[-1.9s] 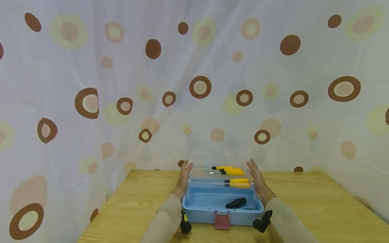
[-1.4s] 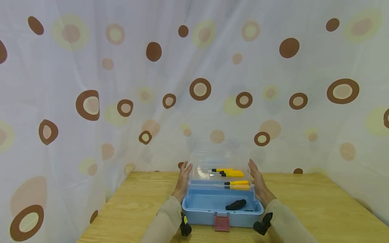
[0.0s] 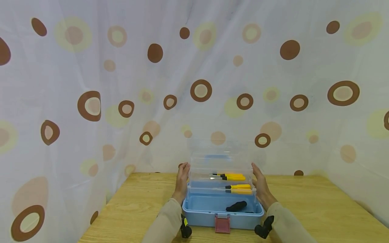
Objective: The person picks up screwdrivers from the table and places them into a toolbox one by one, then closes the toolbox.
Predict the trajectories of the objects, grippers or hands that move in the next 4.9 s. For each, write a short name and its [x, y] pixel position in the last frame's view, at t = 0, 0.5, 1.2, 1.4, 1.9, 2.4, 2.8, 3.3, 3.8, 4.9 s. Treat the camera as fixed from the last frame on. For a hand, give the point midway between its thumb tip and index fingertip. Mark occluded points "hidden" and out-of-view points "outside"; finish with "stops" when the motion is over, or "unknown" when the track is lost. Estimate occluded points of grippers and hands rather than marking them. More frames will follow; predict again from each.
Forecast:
left hand: [194, 162] [193, 162] [194, 162] [194, 162] [195, 162] [194, 164] [193, 163] [191, 164] [192, 166] [191, 171]
right hand: [255, 162] [254, 162] [254, 163] [255, 162] [254, 162] [255, 162] [256, 163] [258, 163] [258, 164] [260, 170]

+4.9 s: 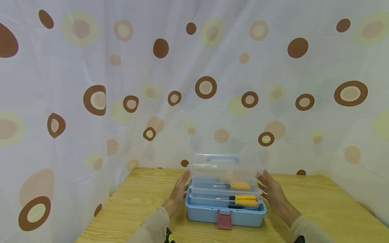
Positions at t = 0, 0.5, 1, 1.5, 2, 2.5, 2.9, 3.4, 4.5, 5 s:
blue plastic toolbox with clear lid and pink latch: [225, 187] [225, 189] [225, 191] [225, 193] [226, 195] stops
left hand: [195, 168] [194, 169] [195, 172] [195, 177] [195, 183] [195, 187] [195, 188] [195, 189] [195, 184] [211, 180]
right hand: [263, 168] [264, 172] [260, 176] [260, 181] [260, 186] [259, 191] [260, 192] [261, 193] [266, 196] [270, 216]

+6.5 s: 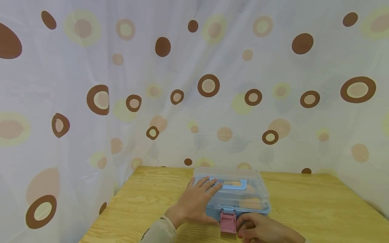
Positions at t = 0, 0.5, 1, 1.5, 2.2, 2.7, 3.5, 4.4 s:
left hand: [225, 199] [225, 202] [225, 201] [226, 199] [226, 196] stops
right hand: [241, 225] [240, 225] [241, 224] [237, 221] [236, 215] [235, 213] [236, 218] [234, 218]

